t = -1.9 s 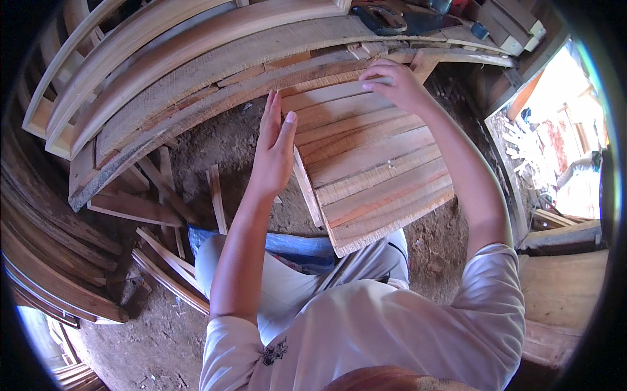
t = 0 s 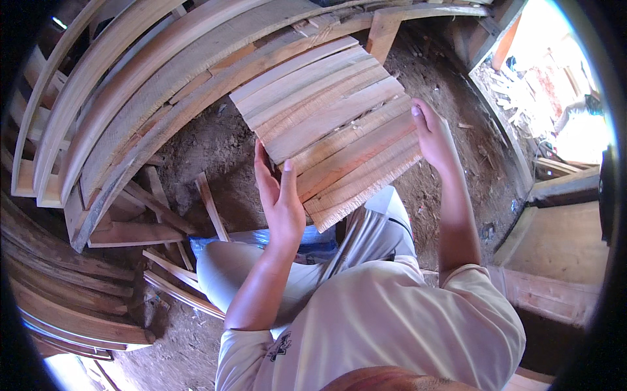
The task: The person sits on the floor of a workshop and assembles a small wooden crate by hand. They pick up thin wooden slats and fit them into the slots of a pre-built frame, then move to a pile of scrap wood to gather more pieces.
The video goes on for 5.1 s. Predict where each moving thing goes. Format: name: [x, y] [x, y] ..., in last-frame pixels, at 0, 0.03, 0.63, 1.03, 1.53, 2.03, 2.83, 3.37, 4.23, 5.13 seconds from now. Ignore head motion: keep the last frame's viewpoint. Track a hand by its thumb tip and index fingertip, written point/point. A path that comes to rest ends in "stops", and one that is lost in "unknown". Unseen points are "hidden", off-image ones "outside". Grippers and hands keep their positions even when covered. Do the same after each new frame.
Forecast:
stack of short wooden slats: [328, 132] [328, 132] [337, 135] [325, 141] [321, 143] [335, 149] [337, 153] [342, 157] [348, 163] [342, 163]
left hand: [291, 164]/[261, 143] [292, 165]/[261, 143] [326, 180]/[264, 147] [334, 188]/[263, 156] [332, 187]/[261, 156] [328, 191]/[264, 158] [329, 189]/[262, 158] [329, 187]/[263, 156] [308, 165]/[293, 122] [317, 138]/[302, 89]
right hand: [415, 108]/[414, 100] [415, 107]/[414, 99] [421, 99]/[426, 84] [301, 72]/[286, 63] [292, 75]/[278, 70] [304, 91]/[291, 74] [322, 104]/[301, 88] [344, 118]/[306, 103] [336, 121]/[314, 107] [355, 123]/[340, 113]

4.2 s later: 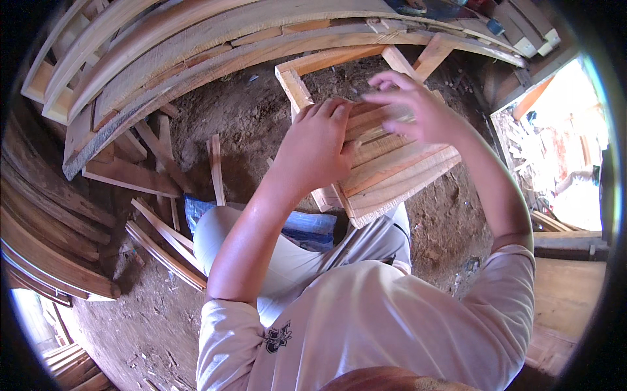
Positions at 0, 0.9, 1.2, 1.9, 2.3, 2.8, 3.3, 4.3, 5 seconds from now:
wooden crate frame: [338, 93] [338, 93] [338, 93] [338, 93] [338, 93] [338, 93] [338, 93] [356, 133] [353, 135]
stack of short wooden slats: [387, 156] [384, 154] [393, 152] [391, 157] [393, 147] [400, 160] [430, 161] [243, 179] [198, 256]
left hand: [350, 147]/[348, 104] [370, 124]/[372, 76] [374, 131]/[362, 106] [388, 152]/[368, 116] [402, 143]/[382, 125] [411, 162]/[389, 135] [417, 180]/[406, 160] [238, 228]/[221, 230] [186, 260]/[202, 253]
right hand: [385, 116]/[368, 97] [401, 123]/[393, 110] [460, 119]/[461, 101] [449, 154]/[453, 145] [443, 155]/[454, 144] [441, 154]/[453, 143] [446, 171]/[458, 151] [415, 141]/[417, 137] [419, 144]/[416, 142]

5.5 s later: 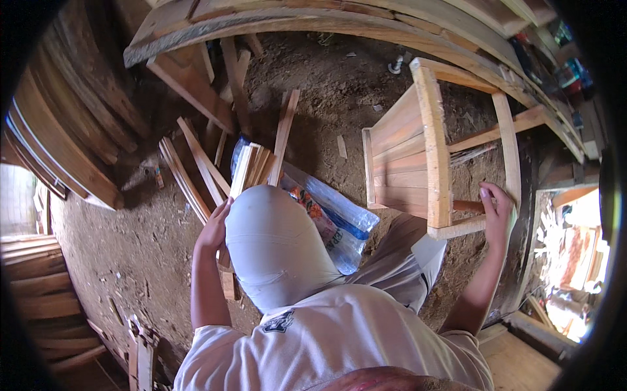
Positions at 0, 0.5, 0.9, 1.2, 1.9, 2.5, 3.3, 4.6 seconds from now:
wooden crate frame: [441, 152] [452, 155] [454, 156] [454, 156] [445, 151] [437, 148] [442, 151] [401, 195]
stack of short wooden slats: [247, 181] [240, 166] [240, 165] [234, 169] [217, 193] [240, 185] [200, 170] [295, 72]
left hand: [230, 201]/[231, 198] [222, 196]/[225, 190] [219, 192]/[225, 191] [217, 197]/[225, 196] [208, 198]/[218, 200] [234, 208]/[242, 205] [193, 174]/[196, 169] [271, 52]/[308, 34]
right hand: [484, 190]/[483, 185] [480, 187]/[483, 178] [479, 186]/[483, 178] [479, 186]/[485, 178] [481, 187]/[484, 177] [485, 186]/[484, 178] [494, 186]/[497, 178] [461, 223]/[459, 213]

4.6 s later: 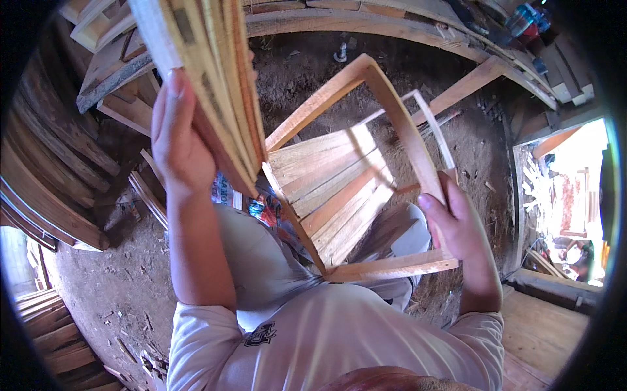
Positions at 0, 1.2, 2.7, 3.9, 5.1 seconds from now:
wooden crate frame: [358, 181] [337, 93] [331, 96] stops
stack of short wooden slats: [211, 88] [175, 116] hidden [273, 95] [273, 95]
bundle of long wooden strips: [241, 147] [241, 147] [241, 131] [138, 206] outside
left hand: [171, 80]/[210, 50] [185, 145]/[194, 141] [247, 127]/[233, 137] [154, 213]/[151, 190] outside
right hand: [420, 196]/[420, 186] [275, 69]/[294, 65] [380, 210]/[383, 197] [311, 206]/[315, 169] outside

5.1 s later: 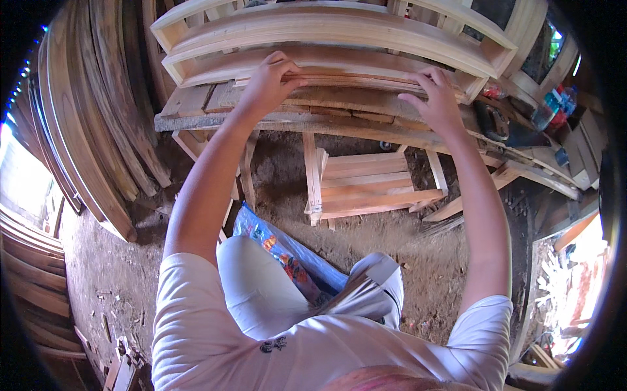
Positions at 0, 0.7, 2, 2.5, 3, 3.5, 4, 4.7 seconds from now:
small bundle of thin wooden slats: [213, 198] [213, 198] [213, 198] [215, 222] [212, 218] [204, 260] [221, 278] [287, 201]
left hand: [304, 84]/[299, 67] [295, 90]/[301, 72] [180, 182]/[181, 181] [233, 241]/[218, 244] [226, 246]/[217, 246] [215, 278]/[214, 277] [209, 323]/[206, 314] [262, 228]/[262, 213]
right hand: [409, 93]/[409, 75] [415, 101]/[414, 80] [443, 170]/[447, 154] [398, 289]/[406, 280] [394, 290]/[405, 281] [388, 292]/[401, 282] [383, 294]/[393, 279] [380, 294]/[390, 281]

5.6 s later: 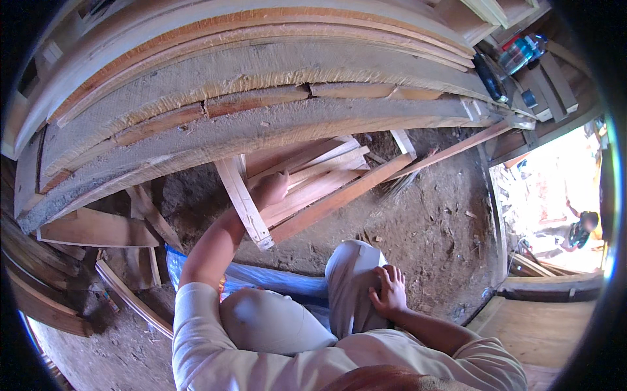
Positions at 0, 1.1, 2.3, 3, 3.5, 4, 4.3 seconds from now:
small bundle of thin wooden slats: [313, 171] [325, 186] [311, 190] [311, 190] [311, 190] [311, 190] [318, 191]
small bundle of thin wooden slats: [133, 299] [133, 299] [142, 301] [189, 340] [213, 233] [232, 192] [255, 183]
left hand: [287, 192]/[280, 178] [301, 210]/[297, 191] [161, 311]/[157, 320] [195, 384]/[188, 375] [181, 270]/[182, 268] [230, 197]/[230, 193] [258, 187]/[250, 189]
right hand: [371, 292]/[377, 270] [375, 291]/[380, 269] [384, 282]/[388, 262] [380, 291]/[382, 270] [380, 292]/[385, 270] [350, 230]/[348, 214] [302, 197]/[300, 177]

